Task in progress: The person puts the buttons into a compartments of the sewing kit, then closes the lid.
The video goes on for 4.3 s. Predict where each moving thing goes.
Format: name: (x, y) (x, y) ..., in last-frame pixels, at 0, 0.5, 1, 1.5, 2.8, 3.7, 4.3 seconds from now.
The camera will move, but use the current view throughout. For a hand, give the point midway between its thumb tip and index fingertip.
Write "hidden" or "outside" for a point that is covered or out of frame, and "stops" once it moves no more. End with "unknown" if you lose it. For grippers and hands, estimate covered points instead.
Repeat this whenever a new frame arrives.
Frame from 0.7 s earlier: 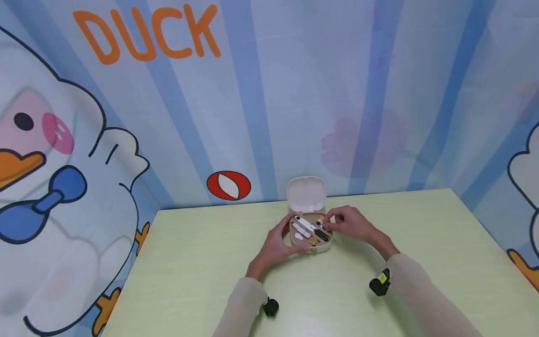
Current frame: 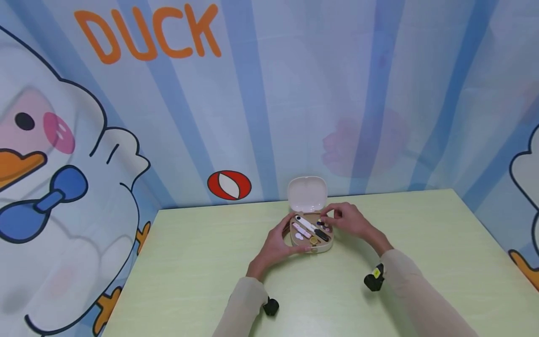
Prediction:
white sewing kit lid: (307, 194) (307, 194) (307, 194) (308, 199) (311, 225) stops
right hand: (318, 214) (323, 197) (319, 186) (321, 189) (318, 224) stops

